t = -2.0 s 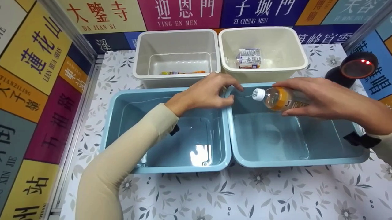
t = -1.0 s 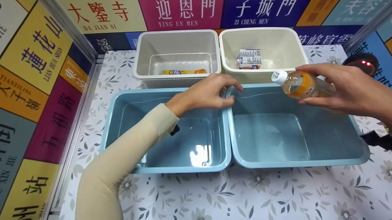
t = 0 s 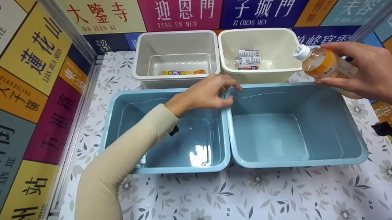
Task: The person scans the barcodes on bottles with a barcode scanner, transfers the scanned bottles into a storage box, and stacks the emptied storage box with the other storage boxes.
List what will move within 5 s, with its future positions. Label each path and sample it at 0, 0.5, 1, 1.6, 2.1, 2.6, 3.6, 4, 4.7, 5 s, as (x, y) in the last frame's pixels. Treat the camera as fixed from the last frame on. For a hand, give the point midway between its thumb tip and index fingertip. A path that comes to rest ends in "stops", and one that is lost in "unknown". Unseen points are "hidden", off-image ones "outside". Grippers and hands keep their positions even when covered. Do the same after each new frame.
orange-labeled bottle with white cap: (331, 67) (339, 61) (346, 59) (353, 59) (355, 61) (355, 63) (352, 62) (348, 58) (334, 51) (322, 51)
right hand: (322, 61) (331, 52) (341, 49) (352, 50) (355, 52) (354, 55) (352, 55) (350, 50) (334, 43) (319, 44)

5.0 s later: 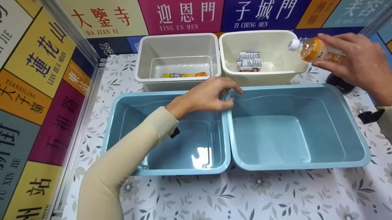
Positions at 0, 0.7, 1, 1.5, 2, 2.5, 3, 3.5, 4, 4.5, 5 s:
orange-labeled bottle with white cap: (323, 53) (304, 47) (298, 47) (287, 45) (272, 44) (257, 43) (243, 41) (232, 38) (222, 37) (209, 39) (195, 44)
right hand: (320, 46) (306, 43) (302, 43) (291, 42) (275, 42) (261, 41) (247, 38) (237, 34) (226, 34) (213, 37) (198, 41)

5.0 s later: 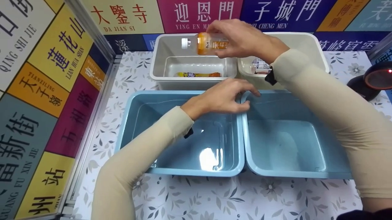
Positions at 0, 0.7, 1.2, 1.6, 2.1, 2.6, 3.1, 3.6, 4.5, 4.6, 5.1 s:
orange-labeled bottle with white cap: (213, 44) (200, 42) (196, 40) (199, 53) (197, 68) stops
right hand: (215, 41) (203, 39) (198, 37) (196, 34) (201, 38) (205, 37) (211, 38) (219, 43) (239, 52) (241, 53) (255, 52)

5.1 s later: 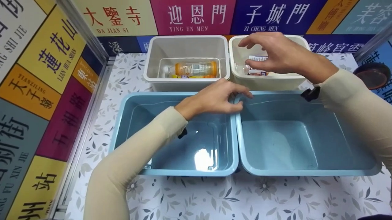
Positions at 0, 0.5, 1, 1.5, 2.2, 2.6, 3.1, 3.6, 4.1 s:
right hand: (247, 53) (262, 55) (274, 62) (289, 67) (309, 73) (316, 78) (326, 83) (335, 92) (342, 101)

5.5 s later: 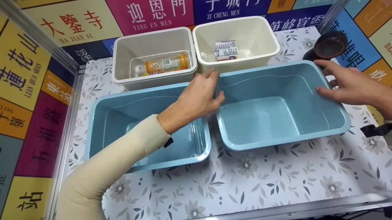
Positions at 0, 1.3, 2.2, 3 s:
blue plastic storage box: (279, 106) (284, 94) (299, 75) (290, 68)
left hand: (224, 81) (225, 64) (222, 34) (204, 20)
right hand: (317, 71) (328, 60) (358, 30) (354, 17)

